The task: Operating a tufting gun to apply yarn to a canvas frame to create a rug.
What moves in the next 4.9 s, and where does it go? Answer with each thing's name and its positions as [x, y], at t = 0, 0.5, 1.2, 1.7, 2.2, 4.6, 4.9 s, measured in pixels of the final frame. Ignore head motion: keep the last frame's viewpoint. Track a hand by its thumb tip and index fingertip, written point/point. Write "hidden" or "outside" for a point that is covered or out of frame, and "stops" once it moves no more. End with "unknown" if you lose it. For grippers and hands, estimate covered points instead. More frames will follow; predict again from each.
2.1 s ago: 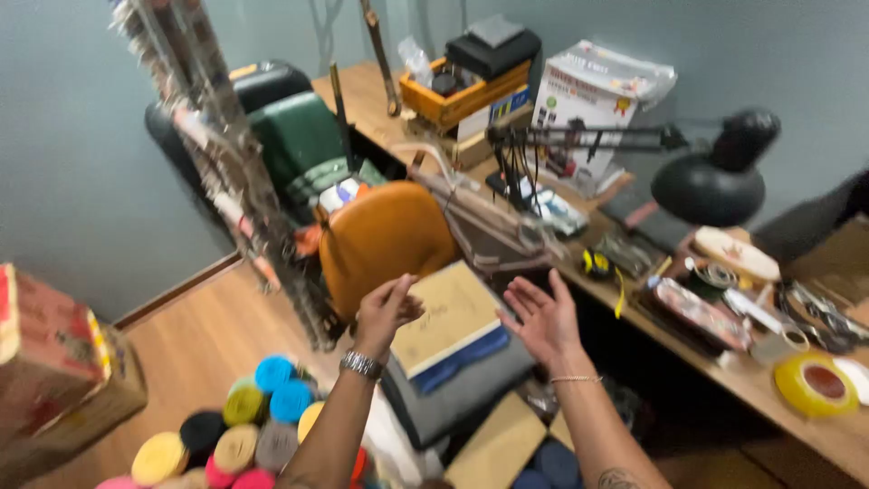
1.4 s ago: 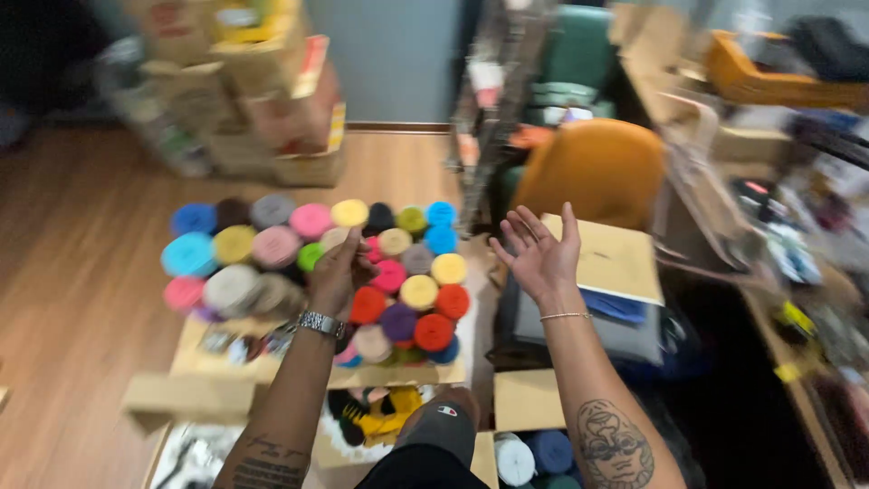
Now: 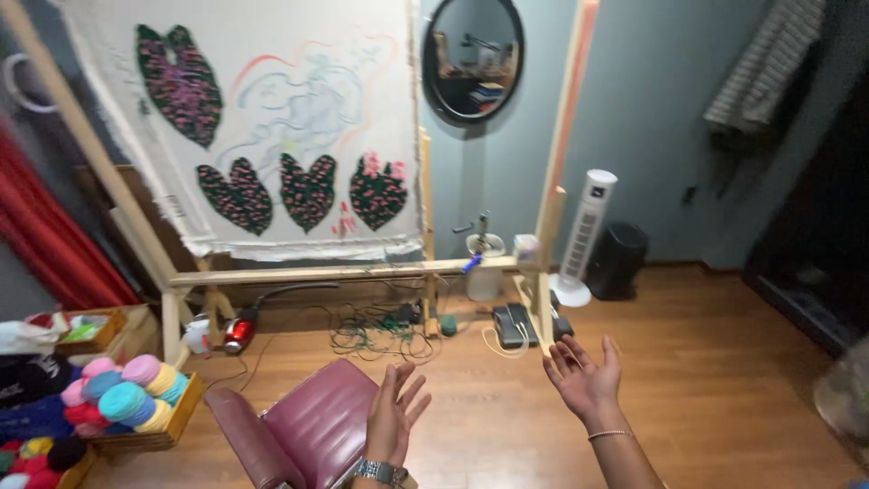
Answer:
left hand: [387, 368]/[409, 362] [398, 290]/[416, 291] [419, 222]/[422, 225] [398, 174]/[400, 175] [381, 172]/[395, 175] unknown
right hand: [604, 335]/[565, 337] [542, 277]/[512, 283] [511, 197]/[488, 204] [456, 164]/[448, 167] [446, 178]/[437, 181] unknown

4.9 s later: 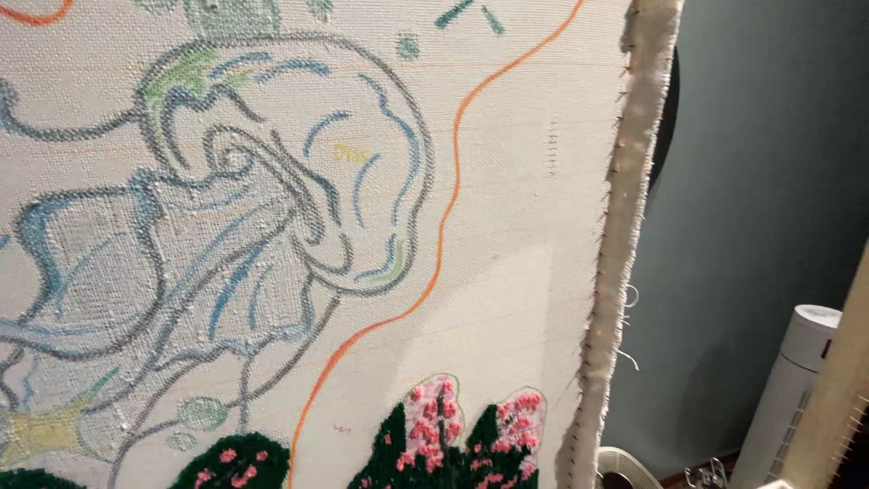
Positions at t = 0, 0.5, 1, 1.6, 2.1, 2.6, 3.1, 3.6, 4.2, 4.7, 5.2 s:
silver and blue tufting gun: outside outside outside outside outside outside [827, 454] [699, 470] outside outside outside
green yarn strand: hidden hidden hidden hidden hidden hidden [710, 373] [493, 448] [510, 437] [541, 438] [612, 449]

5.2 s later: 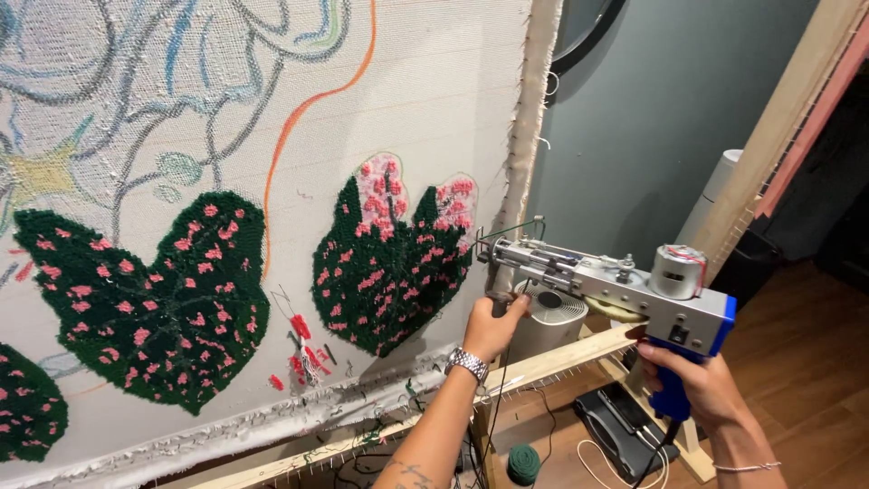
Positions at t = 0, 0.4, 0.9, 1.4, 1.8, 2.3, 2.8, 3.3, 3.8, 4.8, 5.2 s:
silver and blue tufting gun: [618, 292] [602, 309] [592, 313] [586, 316] [582, 316] [549, 335] [552, 333] [557, 333] [554, 335] [560, 333] [560, 331]
green yarn strand: [509, 228] [503, 251] [496, 258] [494, 259] [493, 258] [483, 257] [483, 257] [485, 255] [482, 255] [483, 251] [482, 246]
left hand: [524, 299]/[526, 308] [513, 318]/[512, 330] [506, 321]/[507, 339] [504, 322]/[505, 338] [500, 322]/[498, 335] [481, 315]/[470, 330] [466, 311]/[451, 334] [469, 309]/[454, 333] [467, 309]/[453, 334] [468, 305]/[451, 328] [470, 303]/[450, 325]
right hand: [643, 350]/[639, 345] [621, 368]/[618, 361] [610, 369]/[611, 354] [605, 369]/[601, 357] [596, 372]/[589, 363] [558, 391]/[565, 380] [559, 392]/[557, 384] [563, 391]/[562, 382] [560, 401]/[562, 393] [566, 394]/[566, 386] [568, 393]/[568, 388]

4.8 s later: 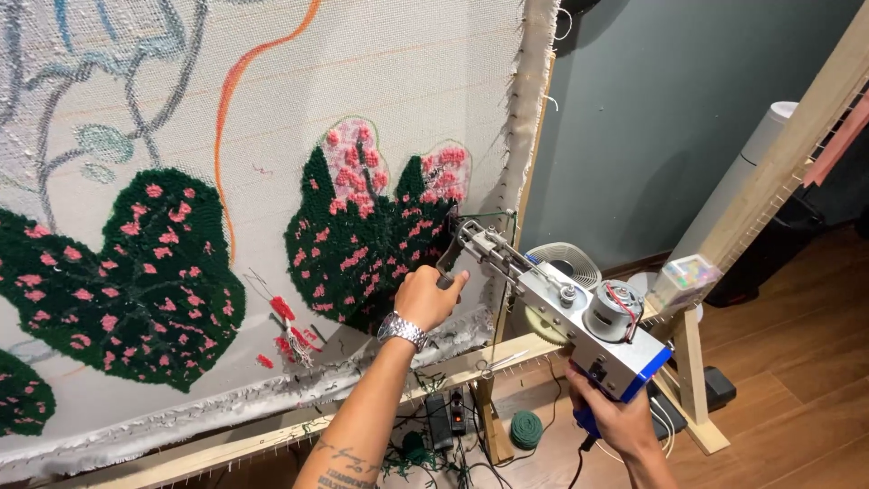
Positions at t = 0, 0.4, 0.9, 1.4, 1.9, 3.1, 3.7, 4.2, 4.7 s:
silver and blue tufting gun: [570, 310] [571, 308] [575, 307] [579, 296] [595, 301] [638, 282] [653, 288] [659, 299] [643, 301]
green yarn strand: [486, 215] [485, 209] [490, 213] [490, 209] [493, 202] [515, 175] [534, 184] [543, 197] [521, 205]
left hand: [468, 276]/[449, 301] [469, 274]/[447, 297] [470, 273]/[451, 295] [473, 272]/[459, 293] [482, 278]/[461, 294] [520, 282]/[521, 287] [457, 230]/[478, 234] [457, 216]/[462, 214] [524, 305]/[527, 275]
right hand: [573, 376]/[573, 366] [575, 374]/[575, 368] [580, 372]/[581, 367] [585, 365]/[588, 360] [603, 368]/[606, 362] [660, 359]/[656, 340] [681, 373]/[678, 351] [684, 380]/[679, 361] [668, 379]/[662, 357]

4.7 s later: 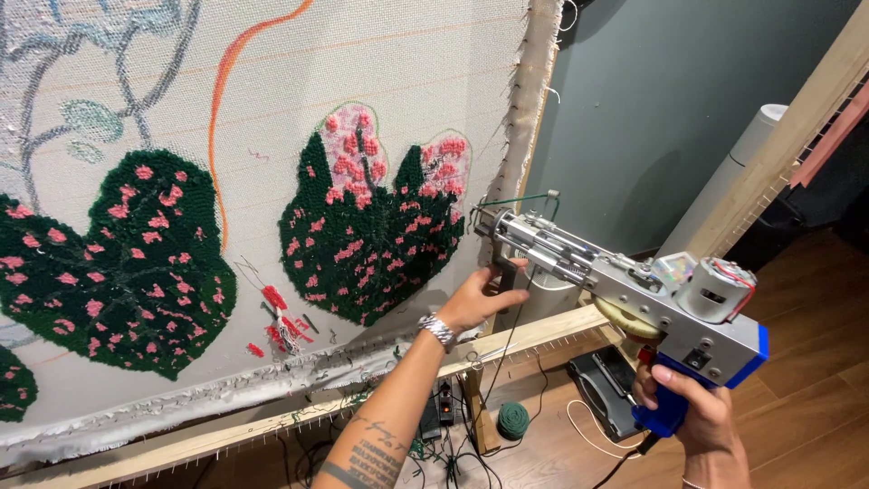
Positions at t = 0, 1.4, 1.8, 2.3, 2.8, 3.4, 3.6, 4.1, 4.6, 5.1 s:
silver and blue tufting gun: [638, 295] [597, 288] [600, 290] [615, 302] [611, 304] [556, 316] [552, 325] [529, 338] [448, 399] [352, 401]
green yarn strand: [519, 200] [487, 209] [488, 212] [493, 214] [509, 226] [455, 344] [453, 341] [436, 341] [413, 342] [360, 265]
left hand: [521, 300]/[523, 269] [515, 293]/[511, 293] [516, 290]/[517, 286] [508, 291]/[518, 289] [501, 296]/[505, 289] [463, 284]/[469, 286] [450, 280]/[468, 264] [433, 270]/[448, 252] [419, 271]/[421, 276] [322, 264]/[330, 279]
right hand: [662, 370]/[656, 350] [616, 358]/[616, 346] [623, 361]/[622, 350] [644, 373]/[631, 357] [641, 378]/[628, 361] [588, 397]/[589, 360] [603, 381]/[598, 347] [574, 394]/[564, 357] [457, 313]/[453, 252] [402, 268]/[401, 281]

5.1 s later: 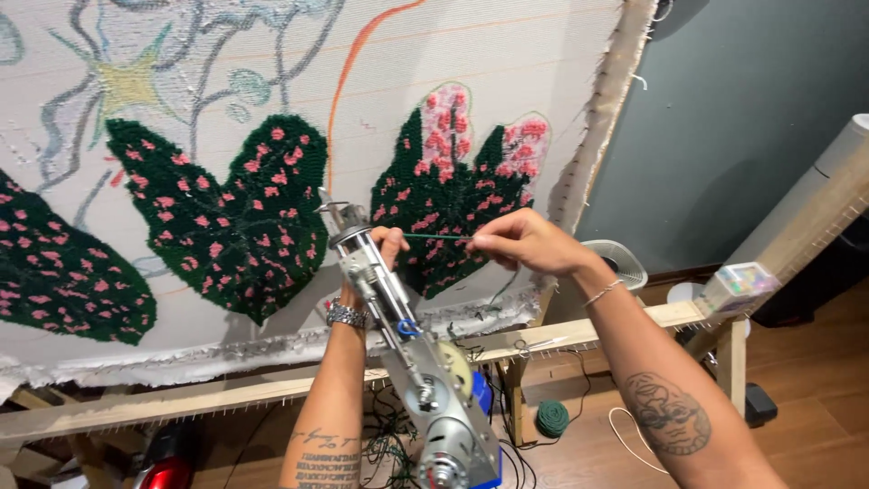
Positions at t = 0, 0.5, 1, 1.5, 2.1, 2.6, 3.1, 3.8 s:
silver and blue tufting gun: [414, 360] [320, 398] [291, 403] [301, 390] [269, 392] [315, 370] [353, 363] [353, 346]
green yarn strand: [437, 236] [426, 241] [355, 330] [382, 270] [443, 247] [435, 239] [457, 221] [451, 225]
left hand: [401, 232]/[405, 247] [338, 252]/[350, 267] [340, 269]/[350, 284] [356, 268]/[369, 273] [331, 267]/[347, 262] [396, 241]/[412, 216] [450, 229]/[462, 239] [442, 235]/[459, 238]
right hand: [480, 242]/[475, 254] [507, 230]/[500, 230] [471, 242]/[464, 232] [403, 277]/[397, 283] [493, 231]/[482, 226] [441, 233]/[433, 224] [487, 223]/[474, 209] [525, 368]/[521, 360]

